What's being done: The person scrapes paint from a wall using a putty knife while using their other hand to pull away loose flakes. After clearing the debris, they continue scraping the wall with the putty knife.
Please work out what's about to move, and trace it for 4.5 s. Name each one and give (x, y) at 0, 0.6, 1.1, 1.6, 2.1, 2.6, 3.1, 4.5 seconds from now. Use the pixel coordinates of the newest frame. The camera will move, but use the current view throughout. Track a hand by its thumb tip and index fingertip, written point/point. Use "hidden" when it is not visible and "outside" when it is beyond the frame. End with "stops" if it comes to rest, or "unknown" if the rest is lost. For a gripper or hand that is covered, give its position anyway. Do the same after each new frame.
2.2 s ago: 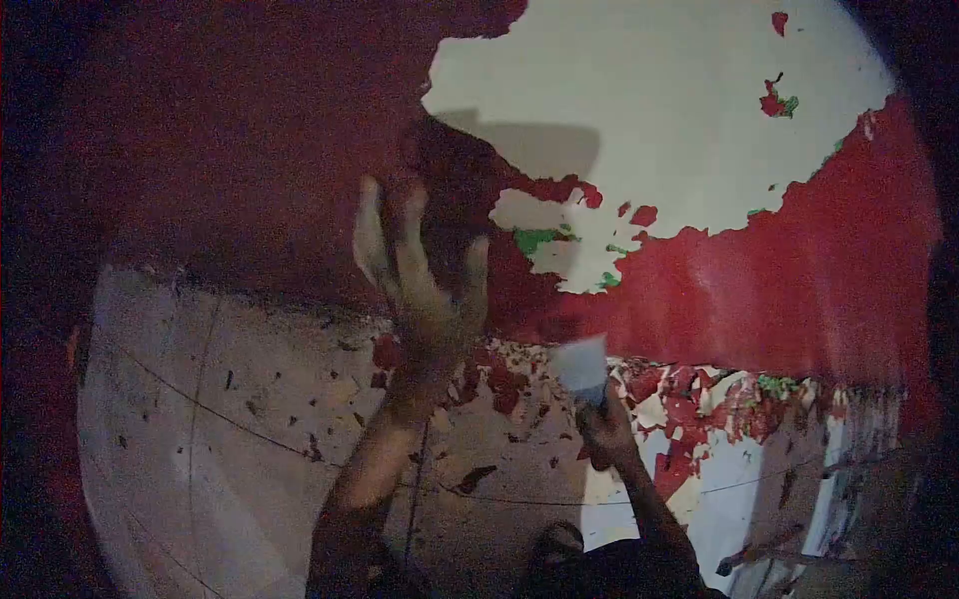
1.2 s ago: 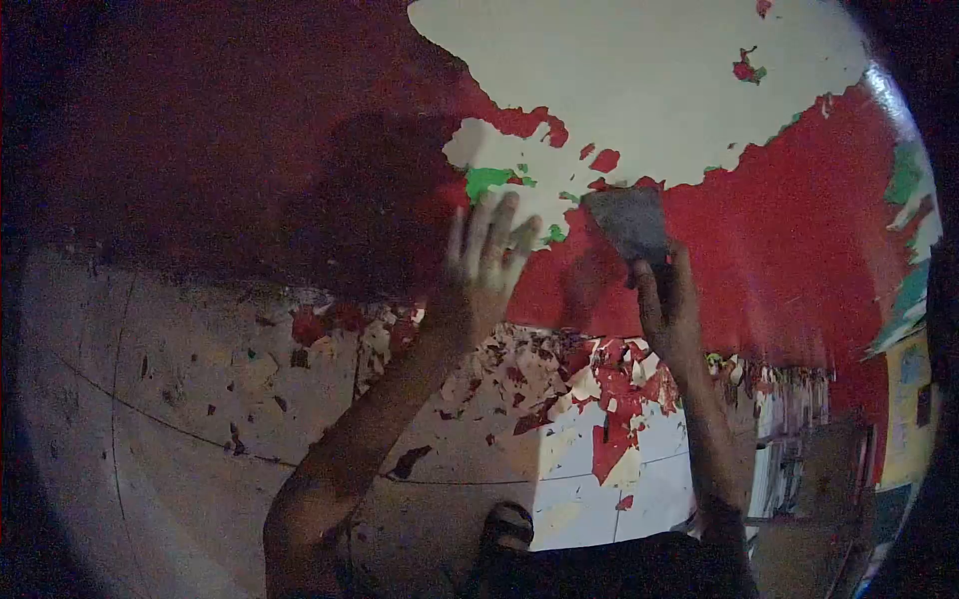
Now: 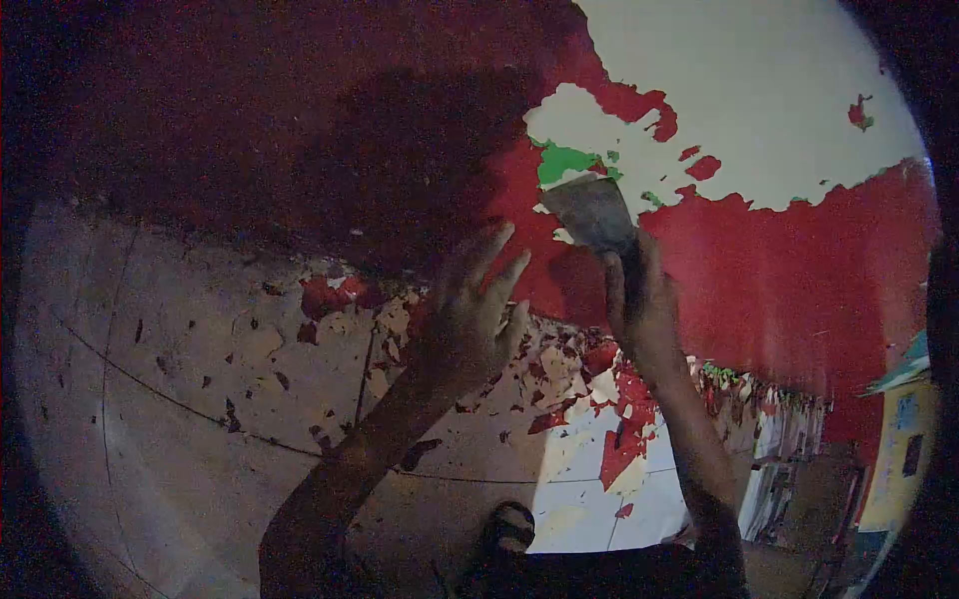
metal putty knife: (604, 228) (588, 226) (622, 223) (634, 231) (547, 247) (658, 246) (648, 277) (641, 284)
left hand: (518, 304)/(523, 253) (487, 285)/(485, 266) (476, 278)/(472, 263) (473, 275)/(470, 265) (457, 265)/(448, 254) (500, 236)/(477, 229) (467, 259)/(454, 271) (478, 255)/(467, 265)
right hand: (614, 260)/(626, 235) (606, 267)/(612, 235) (628, 270)/(634, 234) (647, 282)/(650, 240) (585, 272)/(576, 236) (661, 273)/(665, 252) (655, 303)/(660, 286) (648, 311)/(651, 291)

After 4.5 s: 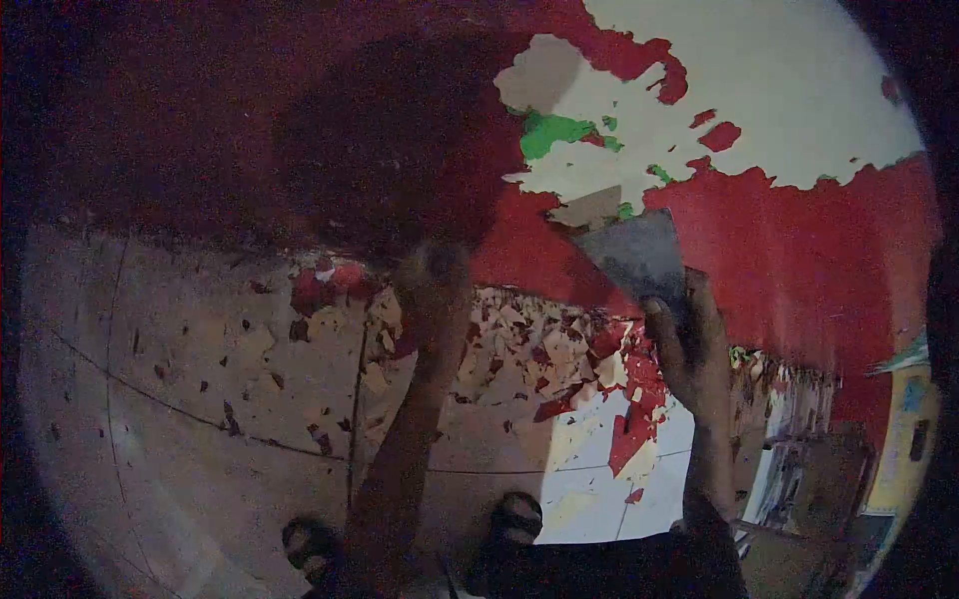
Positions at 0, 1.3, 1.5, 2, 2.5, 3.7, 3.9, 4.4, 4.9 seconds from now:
metal putty knife: (649, 270) (642, 271) (638, 271) (632, 269) (633, 273) (641, 246) (629, 246) (632, 260) (621, 242)
left hand: (466, 242)/(455, 252) (503, 248)/(503, 277) (502, 228)/(516, 246) (512, 184)/(522, 198) (514, 188)/(518, 190) (488, 274)/(481, 291) (498, 228)/(502, 246) (513, 208)/(515, 215) (501, 270)/(497, 273)
right hand: (657, 301)/(660, 277) (652, 304)/(657, 277) (651, 305)/(657, 283) (643, 303)/(648, 276) (641, 307)/(650, 286) (649, 281)/(662, 257) (639, 283)/(650, 257) (643, 291)/(654, 272) (620, 272)/(629, 252)

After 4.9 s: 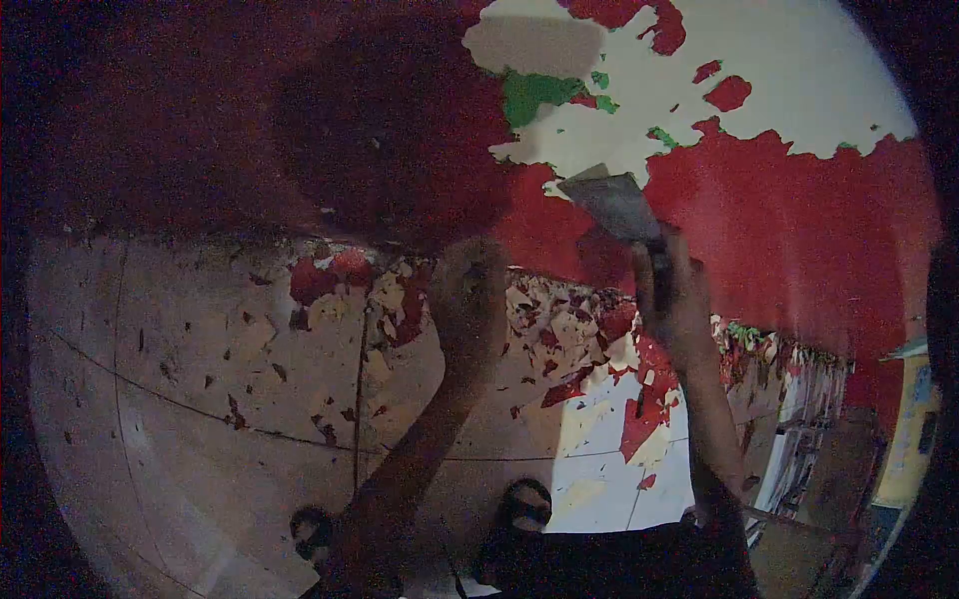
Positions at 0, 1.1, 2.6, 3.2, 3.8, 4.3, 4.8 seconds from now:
metal putty knife: (626, 217) (662, 254) (663, 276) (675, 275) (706, 271) (685, 166) (859, 78)
left hand: (496, 250)/(494, 253) (539, 216)/(527, 227) (575, 204)/(572, 208) (574, 208)/(568, 212) (611, 224)/(584, 185) (808, 41)/outside unknown
right hand: (626, 250)/(635, 228) (674, 286)/(682, 265) (688, 316)/(692, 286) (695, 319)/(706, 297) (713, 339)/(713, 302) (720, 326)/(693, 251) (913, 214)/(833, 139)

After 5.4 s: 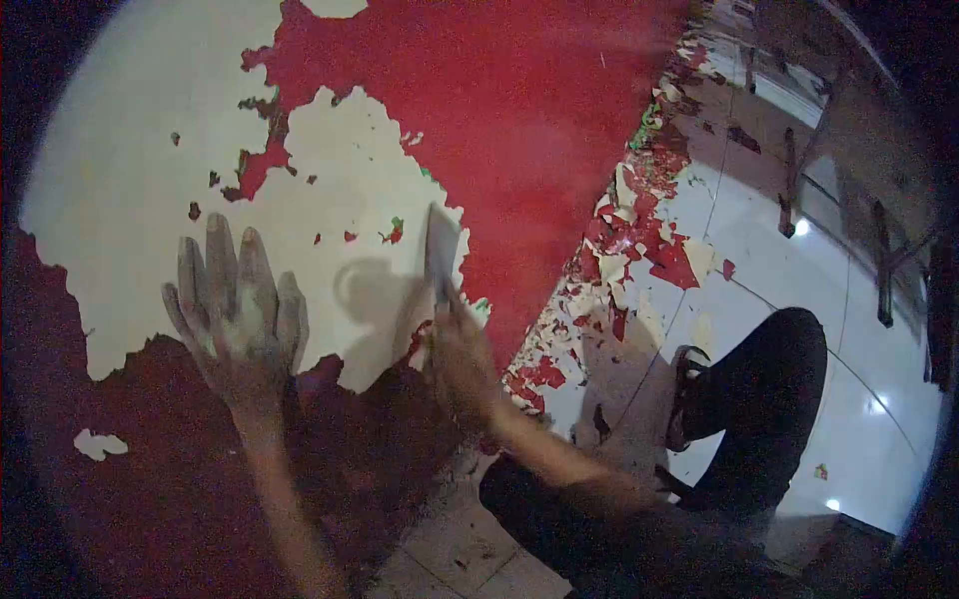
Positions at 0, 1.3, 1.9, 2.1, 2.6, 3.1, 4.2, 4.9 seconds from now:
metal putty knife: (442, 261) (420, 226) (411, 215) (412, 210) (385, 229) (413, 235) (397, 153) (361, 116)
right hand: (437, 320)/(435, 294) (412, 286)/(431, 243) (402, 298)/(419, 252) (408, 280)/(430, 231) (392, 280)/(406, 237) (414, 289)/(426, 243) (399, 227)/(421, 155) (372, 215)/(391, 143)

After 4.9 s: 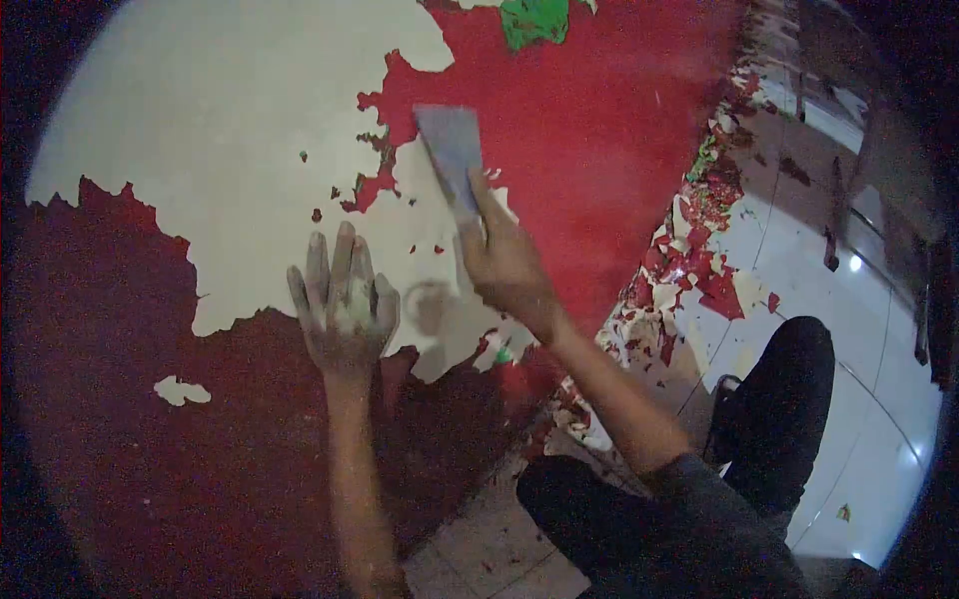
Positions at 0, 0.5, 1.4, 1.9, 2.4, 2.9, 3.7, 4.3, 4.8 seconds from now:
metal putty knife: (454, 157) (441, 230) (432, 195) (427, 211) (416, 230) (402, 231) (432, 222) (426, 188) (422, 174)
left hand: (373, 280)/(359, 245) (369, 275)/(357, 242) (373, 271)/(358, 239) (372, 270)/(354, 240) (358, 274)/(343, 239) stops
right hand: (462, 234)/(476, 179) (468, 296)/(470, 242) (463, 268)/(456, 224) (462, 274)/(451, 227) (455, 299)/(441, 250) (437, 290)/(422, 242) (466, 287)/(461, 239) (455, 260)/(453, 206) (448, 231)/(448, 184)

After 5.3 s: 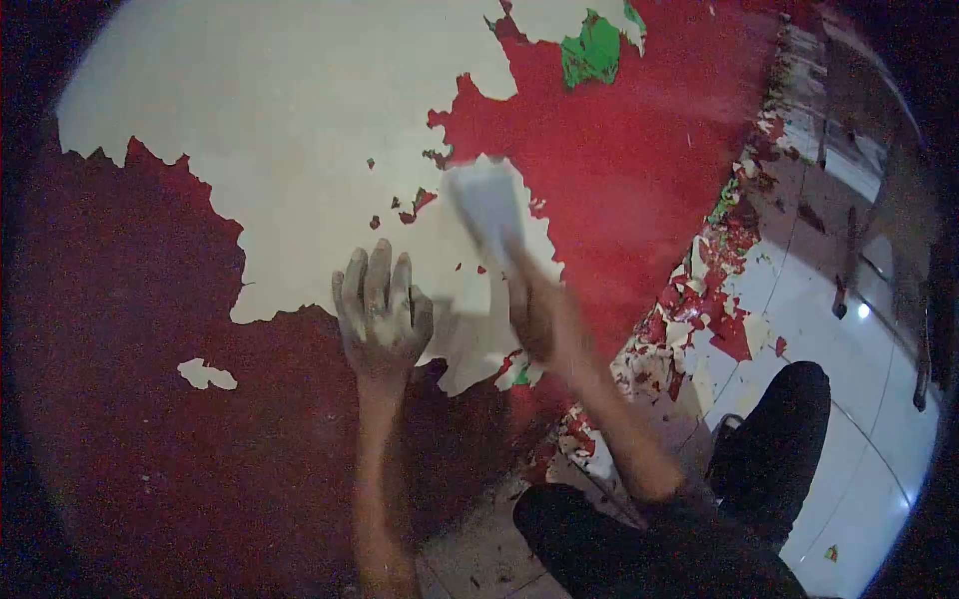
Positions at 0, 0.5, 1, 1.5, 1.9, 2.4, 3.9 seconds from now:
metal putty knife: (490, 214) (498, 234) (511, 217) (521, 217) (523, 177) (539, 190) (516, 194)
right hand: (513, 277)/(512, 235) (521, 273)/(520, 229) (530, 277)/(530, 244) (533, 272)/(542, 232) (533, 252)/(538, 213) (549, 242)/(552, 213) (543, 248)/(540, 205)

